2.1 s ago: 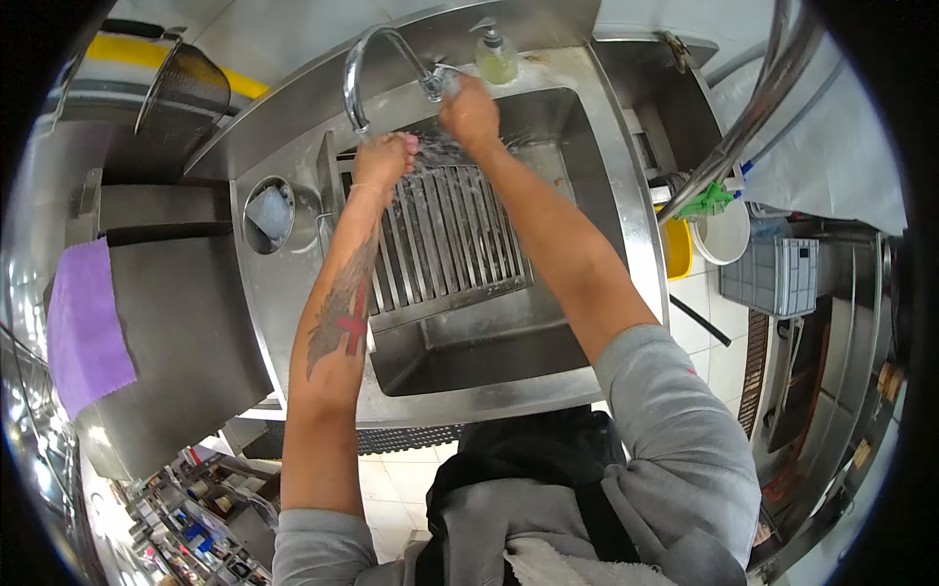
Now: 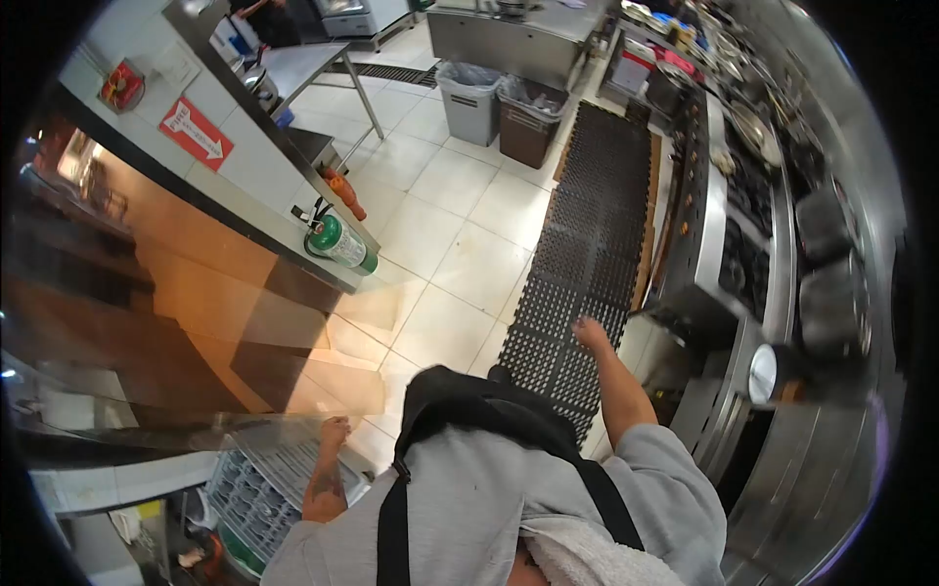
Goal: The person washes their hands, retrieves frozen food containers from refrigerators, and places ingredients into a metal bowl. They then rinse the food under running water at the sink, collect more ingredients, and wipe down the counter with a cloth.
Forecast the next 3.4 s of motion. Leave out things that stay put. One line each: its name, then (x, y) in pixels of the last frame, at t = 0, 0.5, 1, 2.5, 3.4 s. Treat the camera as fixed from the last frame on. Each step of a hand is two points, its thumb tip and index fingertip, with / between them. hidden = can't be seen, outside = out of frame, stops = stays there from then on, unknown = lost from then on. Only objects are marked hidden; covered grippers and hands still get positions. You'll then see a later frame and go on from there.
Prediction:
left hand: (352, 419)/(354, 419) (372, 288)/(372, 295) (371, 88)/(363, 83) (397, 22)/(395, 25) outside
right hand: (574, 333)/(580, 330) (540, 213)/(545, 216) (514, 150)/(523, 149) outside outside

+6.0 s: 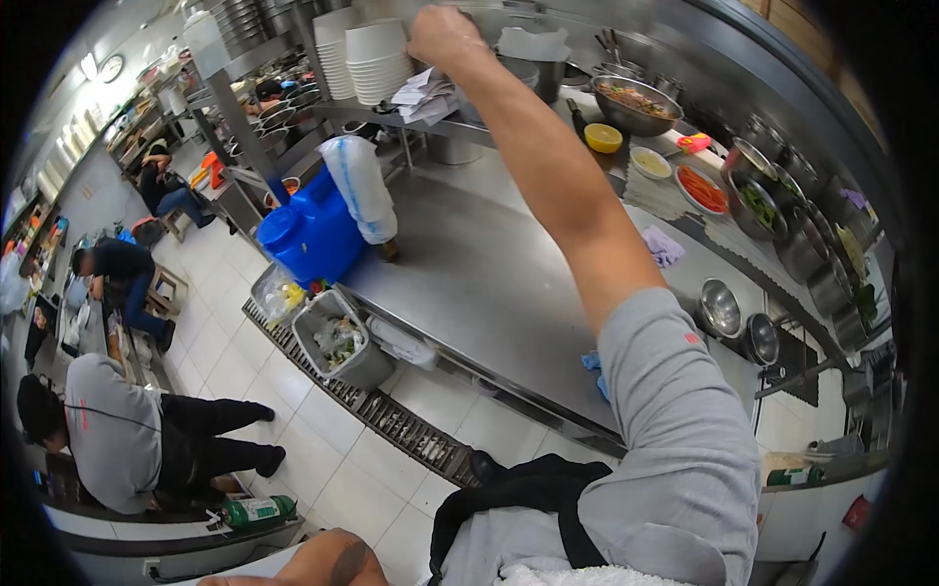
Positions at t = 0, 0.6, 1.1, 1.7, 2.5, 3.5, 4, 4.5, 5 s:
blue cloth: (596, 372) (596, 372) (596, 372) (604, 371) (622, 353) stops
left hand: outside (593, 443)/(581, 443) (730, 450)/(729, 439) (647, 385)/(649, 365) (729, 416)/(733, 409) (778, 483)/(781, 475) (782, 426)/(778, 420) (807, 363)/(802, 359) (764, 349)/(757, 348)
right hand: (414, 49)/(432, 36) (694, 445)/(698, 427) (733, 513)/(744, 498) (746, 474)/(755, 461) (661, 582)/(659, 585) (769, 552)/(771, 550) (764, 550)/(763, 550) (777, 496)/(774, 498) (840, 310)/(839, 311)

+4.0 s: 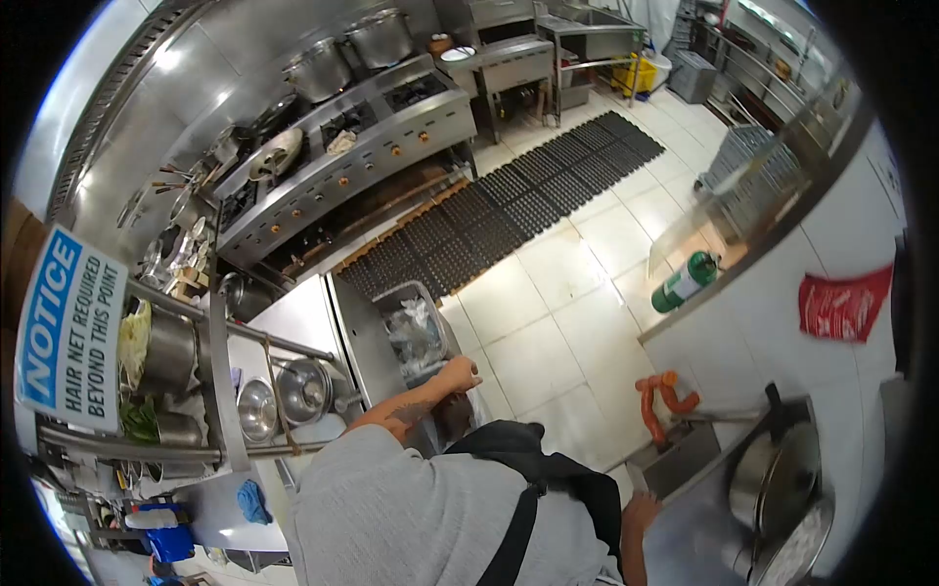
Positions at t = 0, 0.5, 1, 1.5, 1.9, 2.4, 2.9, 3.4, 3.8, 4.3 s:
left hand: (480, 382)/(474, 374) (467, 251)/(460, 252) (419, 290)/(413, 298) (330, 183)/(328, 189) (323, 180)/(321, 189) (321, 195)/(317, 202) stops
right hand: (635, 500)/(636, 497) (633, 384)/(633, 386) (501, 98)/(504, 97) (502, 151)/(506, 153) (437, 111)/(439, 113) (407, 114)/(410, 115) (391, 117)/(397, 117) (402, 116)/(406, 117) stops

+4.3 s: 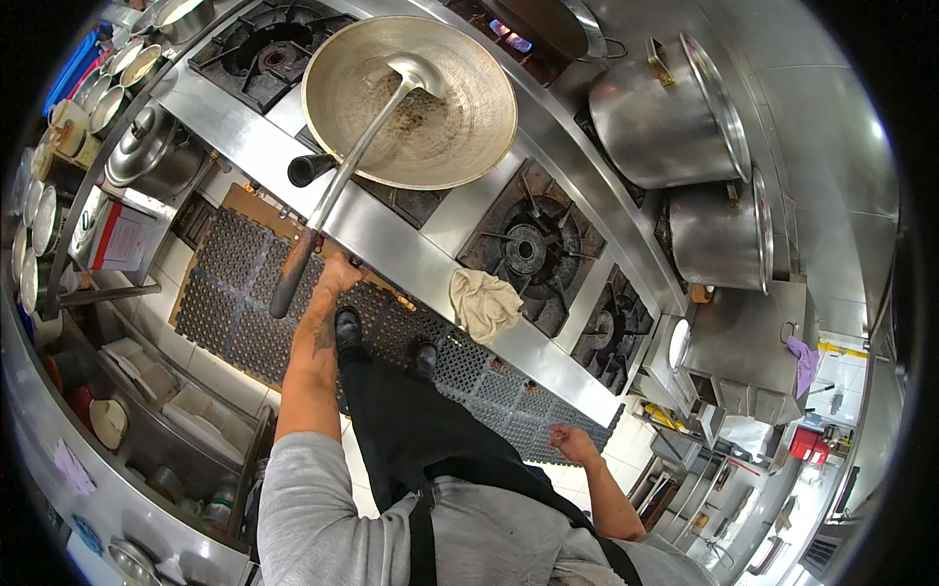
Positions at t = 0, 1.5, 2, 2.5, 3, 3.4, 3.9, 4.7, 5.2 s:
left hand: (365, 265)/(354, 253) (329, 467)/(330, 472) (416, 548)/(421, 547) outside unknown
right hand: (551, 444)/(553, 432) (421, 383)/(408, 349) (353, 551)/(327, 547) outside outside outside outside outside outside

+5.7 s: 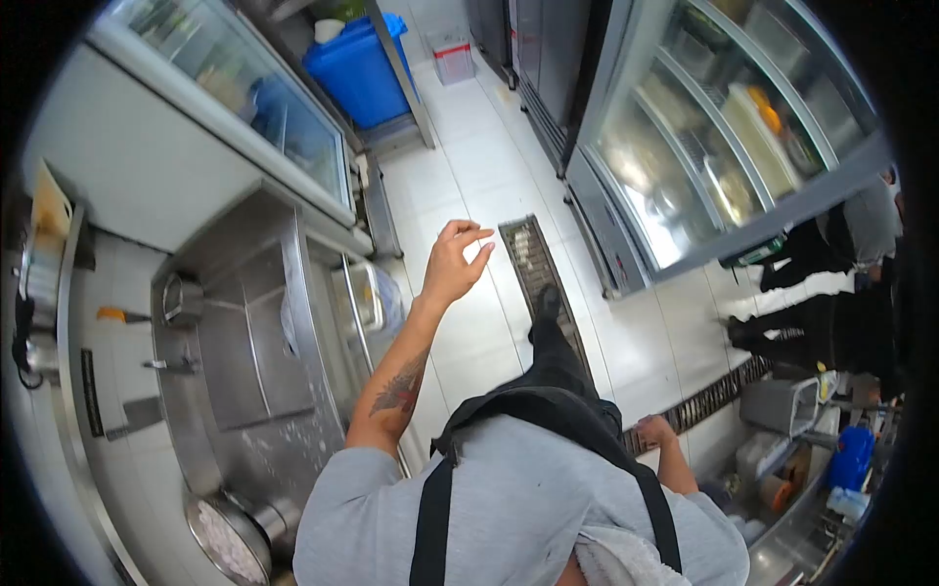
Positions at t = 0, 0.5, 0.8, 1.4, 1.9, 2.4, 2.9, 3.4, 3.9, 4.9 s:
grey freezer door: (489, 32) (489, 32) (489, 32) outside outside outside outside outside stops
left hand: (490, 252)/(489, 237) (411, 311)/(407, 319) (415, 144)/(409, 153) outside outside outside outside outside outside outside
right hand: (635, 433)/(638, 426) (543, 121)/(543, 120) (531, 89)/(535, 90) outside outside outside outside outside outside outside

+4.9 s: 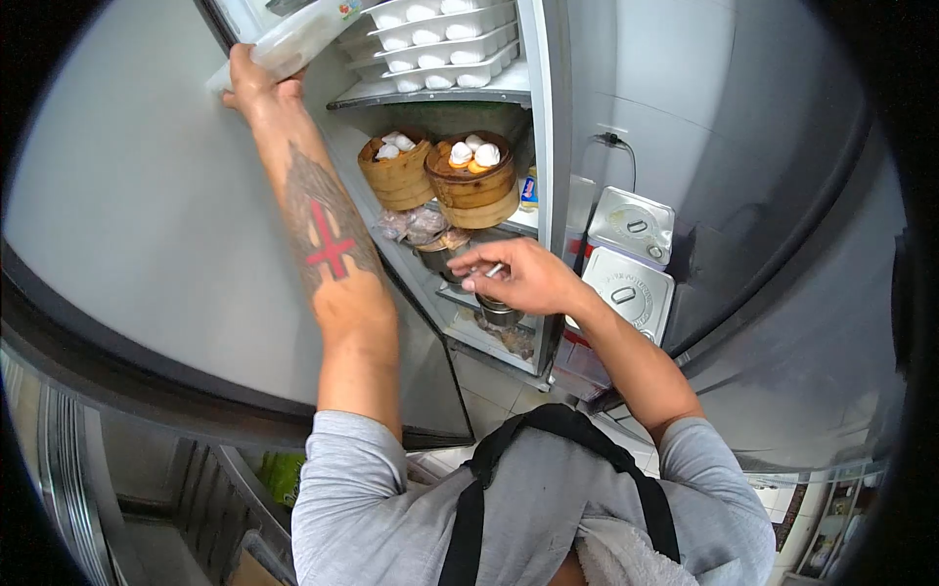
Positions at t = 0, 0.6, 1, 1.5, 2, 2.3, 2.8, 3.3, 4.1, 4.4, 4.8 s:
clear plastic food container: (289, 44) (303, 82) (379, 171) (468, 306) (450, 318) (444, 325) (440, 328) (445, 327) (447, 332) (451, 331) (459, 322)
clear plastic container lid: (282, 32) (297, 67) (378, 160) (469, 301) (457, 232) (482, 287) (476, 326) (479, 330) (482, 330) (494, 326) (504, 317)
square white frozen food piece: hidden hidden hidden hidden (425, 316) (425, 316) (425, 316) (432, 313) (427, 308) (529, 289) (586, 291)
left hand: (258, 59)/(243, 60) (300, 132)/(264, 149) (354, 315)/(336, 269) (407, 326)/(428, 294) (409, 335)/(434, 309) (406, 339)/(429, 318) (411, 332)/(438, 318) (424, 324)/(450, 317) (423, 331)/(453, 326) (420, 337)/(450, 329) (421, 330)/(450, 318)
right hand: (469, 285)/(459, 264) (396, 132)/(398, 121) (411, 235)/(427, 168) (498, 305)/(502, 297) (518, 288)/(518, 263) (522, 305)/(518, 285) (443, 307)/(444, 285) (443, 332)/(434, 301) (435, 322)/(423, 303) (536, 286)/(545, 272) (586, 287)/(596, 277)

